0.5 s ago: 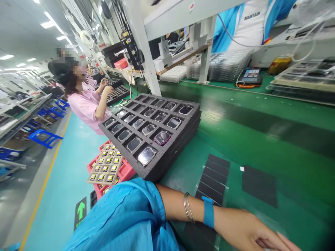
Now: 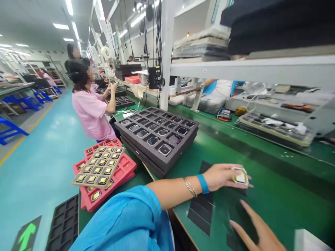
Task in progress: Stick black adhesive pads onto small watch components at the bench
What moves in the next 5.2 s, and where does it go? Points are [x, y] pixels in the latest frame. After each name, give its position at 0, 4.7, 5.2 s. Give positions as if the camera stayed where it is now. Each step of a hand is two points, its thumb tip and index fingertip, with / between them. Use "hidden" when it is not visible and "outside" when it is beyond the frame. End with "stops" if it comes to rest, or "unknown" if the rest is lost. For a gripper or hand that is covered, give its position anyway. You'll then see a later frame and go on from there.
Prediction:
left hand: [249, 176]/[248, 170] [154, 119]/[151, 114] [154, 119]/[151, 114]

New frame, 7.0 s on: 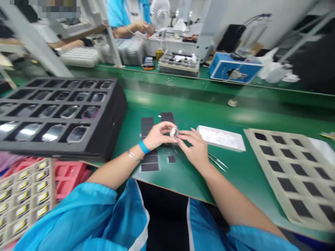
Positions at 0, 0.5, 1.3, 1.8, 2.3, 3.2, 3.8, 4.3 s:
white watch component with yellow battery: [174, 132] [175, 134] [176, 132] [174, 132] [176, 141] [169, 148] [169, 147] [171, 141]
small black adhesive pad: [173, 159] [173, 159] [173, 159] [173, 159] [173, 159] [177, 156] [180, 154] [176, 143]
left hand: [179, 143]/[175, 128] [178, 145]/[175, 130] [177, 138]/[175, 125] [175, 134]/[176, 126] [180, 142]/[179, 137] [173, 148]/[177, 145] [174, 147]/[177, 143] [177, 140]/[174, 137]
right hand: [178, 138]/[175, 139] [178, 137]/[176, 138] [215, 130]/[208, 127] [186, 137]/[185, 130] [180, 137]/[177, 132] [174, 155]/[173, 157] [180, 154]/[183, 156] [174, 142]/[179, 140]

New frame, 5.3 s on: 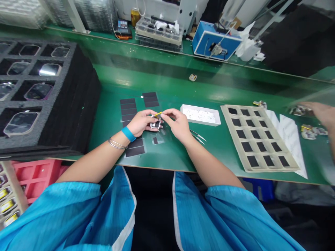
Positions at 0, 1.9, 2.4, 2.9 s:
white watch component with yellow battery: [155, 121] outside outside hidden
white watch component with black face: [193, 77] [193, 77] [160, 66] [131, 56]
left hand: [159, 120]/[158, 117] outside outside unknown

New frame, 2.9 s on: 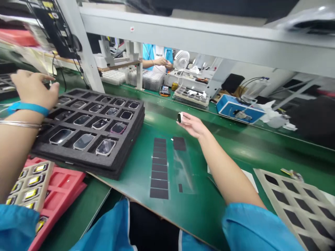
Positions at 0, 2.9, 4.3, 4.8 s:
white watch component with yellow battery: [291, 175] hidden [182, 161] [183, 160]

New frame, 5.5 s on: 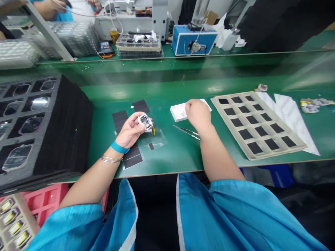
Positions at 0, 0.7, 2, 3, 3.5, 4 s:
white watch component with yellow battery: [146, 122] [146, 124] [145, 122] [150, 127] [149, 132] [143, 129]
left hand: [145, 126]/[143, 115] [147, 128]/[145, 116] [147, 125]/[143, 115] [149, 129]/[151, 120] [152, 128]/[151, 125] [144, 127]/[145, 124]
right hand: [189, 105]/[185, 107] [194, 101]/[189, 100] [148, 125]/[150, 120] [153, 121]/[150, 119] [151, 123]/[147, 119] [152, 147]/[151, 147]

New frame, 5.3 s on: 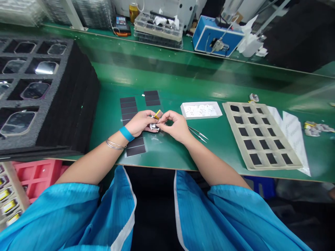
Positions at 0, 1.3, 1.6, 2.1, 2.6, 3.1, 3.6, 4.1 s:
white watch component with yellow battery: [154, 124] [156, 122] [155, 119] [157, 119] [147, 103] [136, 99] hidden hidden
clear plastic backing film: [156, 140] [156, 140] [156, 140] [156, 140] [156, 140] [154, 148] [156, 130] [159, 106]
left hand: [160, 122]/[158, 118] [157, 121]/[161, 117] [157, 117]/[161, 113] [163, 122]/[162, 115] [149, 103]/[151, 96] [141, 106]/[136, 91] unknown
right hand: [157, 125]/[161, 123] [160, 120]/[158, 122] [158, 122]/[155, 123] [156, 124]/[156, 111] [158, 122]/[161, 106] [165, 168]/[155, 160] unknown

